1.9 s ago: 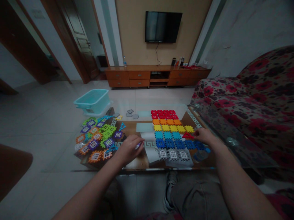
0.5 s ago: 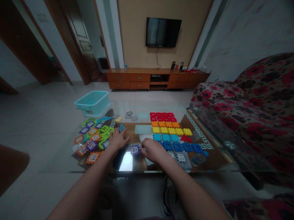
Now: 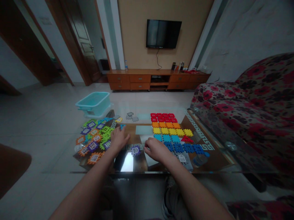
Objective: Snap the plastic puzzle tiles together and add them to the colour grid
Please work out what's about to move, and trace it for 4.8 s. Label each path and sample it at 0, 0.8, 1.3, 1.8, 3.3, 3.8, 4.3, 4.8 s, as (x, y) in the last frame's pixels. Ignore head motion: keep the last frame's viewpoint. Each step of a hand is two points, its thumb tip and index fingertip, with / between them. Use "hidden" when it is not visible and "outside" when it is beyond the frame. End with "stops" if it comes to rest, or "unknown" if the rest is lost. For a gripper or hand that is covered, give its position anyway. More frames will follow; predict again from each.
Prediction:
light blue triangular tile: (122, 128) (136, 129) (140, 130) (142, 131) (145, 129) stops
left hand: (129, 133)/(125, 126) (135, 130)/(133, 126) (140, 134)/(137, 129) (138, 134)/(137, 131) (111, 124)/(109, 121) (106, 127)/(101, 124) (105, 128)/(101, 125) (103, 125)/(102, 121)
right hand: (145, 147)/(147, 149) (146, 137)/(145, 136) (147, 133)/(147, 138) (148, 132)/(148, 137) (149, 130)/(150, 134) stops

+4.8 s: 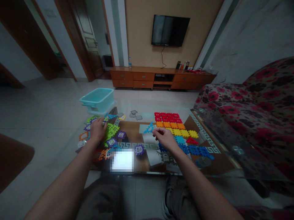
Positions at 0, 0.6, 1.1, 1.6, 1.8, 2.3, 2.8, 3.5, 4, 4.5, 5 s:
light blue triangular tile: (105, 120) (122, 120) (140, 128) (139, 129) (140, 130) (145, 132) (147, 132) stops
left hand: (106, 123)/(105, 118) (120, 121)/(119, 119) (135, 127)/(133, 129) (138, 130)/(135, 130) (139, 133)/(135, 128) (144, 135)/(141, 129) (147, 138)/(146, 129) (149, 137)/(148, 132) (148, 136)/(146, 134) (147, 135)/(146, 133) (146, 135)/(147, 132)
right hand: (153, 131)/(153, 134) (156, 130)/(155, 133) (157, 129)/(160, 132) (155, 133)/(157, 130) (156, 133)/(157, 130) (153, 131)/(155, 128) (153, 131)/(155, 129) (151, 133)/(152, 131) stops

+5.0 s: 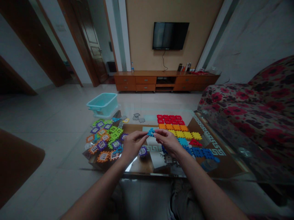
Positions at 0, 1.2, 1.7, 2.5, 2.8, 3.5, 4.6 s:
left hand: (148, 137)/(149, 133) (143, 131)/(142, 130) (143, 131)/(143, 131) (144, 133)/(144, 133) (148, 138)/(150, 137) (149, 139)/(151, 138) (150, 136)/(152, 140)
right hand: (153, 134)/(154, 132) (155, 132)/(155, 134) (155, 133)/(155, 134) (155, 136)/(155, 135) (153, 139)/(152, 137) (152, 141)/(151, 140) (153, 139)/(151, 139)

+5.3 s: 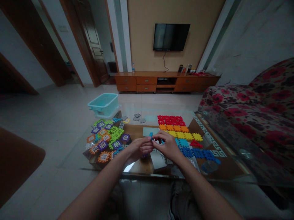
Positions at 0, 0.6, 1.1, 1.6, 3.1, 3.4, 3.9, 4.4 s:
light blue triangular tile: (151, 136) (150, 135) (153, 139) (151, 135) (153, 138) (168, 140) (206, 162) (204, 165)
light blue triangular tile: (151, 134) (150, 132) (153, 137) (149, 132) (153, 136) (166, 141) (204, 164) (202, 166)
left hand: (151, 138)/(153, 140) (151, 140)/(149, 135) (154, 145)/(153, 139) (150, 135)/(150, 136) (152, 140)/(154, 141) (153, 138)/(157, 144) stops
right hand: (154, 140)/(152, 141) (153, 141)/(152, 135) (155, 143)/(152, 135) (155, 139)/(154, 134) (155, 142)/(154, 142) (171, 143)/(170, 143) (210, 167)/(208, 168) (210, 169)/(205, 169)

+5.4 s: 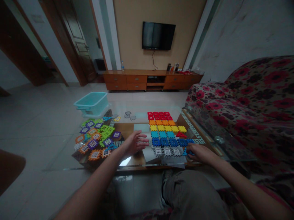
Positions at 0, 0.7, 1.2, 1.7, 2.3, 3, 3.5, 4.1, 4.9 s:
left hand: (141, 131)/(146, 137) (140, 130)/(146, 137) (140, 130)/(146, 137) (140, 130)/(146, 137) (141, 131)/(146, 137) (136, 135)/(136, 135) (130, 134)/(129, 132) (116, 127)/(112, 124) (112, 123)/(111, 120)

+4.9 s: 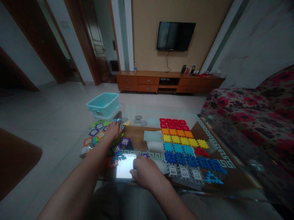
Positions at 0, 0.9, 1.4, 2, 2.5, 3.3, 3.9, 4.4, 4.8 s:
light blue triangular tile: (118, 121) (152, 155) (154, 148) (153, 150) (155, 147) (154, 142) (152, 143) stops
light blue triangular tile: (120, 157) (120, 157) (122, 156) (123, 154) (132, 143) (142, 139) (146, 141) (148, 143) (149, 144)
left hand: (121, 127)/(120, 124) (151, 151)/(150, 150) (130, 152)/(133, 146) (118, 157)/(124, 153) (137, 144)/(136, 140) (143, 140)/(141, 135) (146, 143)/(146, 138) (149, 147)/(147, 141) (148, 147)/(150, 142)
right hand: (133, 171)/(135, 169) (153, 147)/(151, 149) (156, 146)/(159, 147) (156, 147)/(158, 148) (157, 146)/(160, 146) (157, 144)/(159, 143) (155, 144)/(157, 144) stops

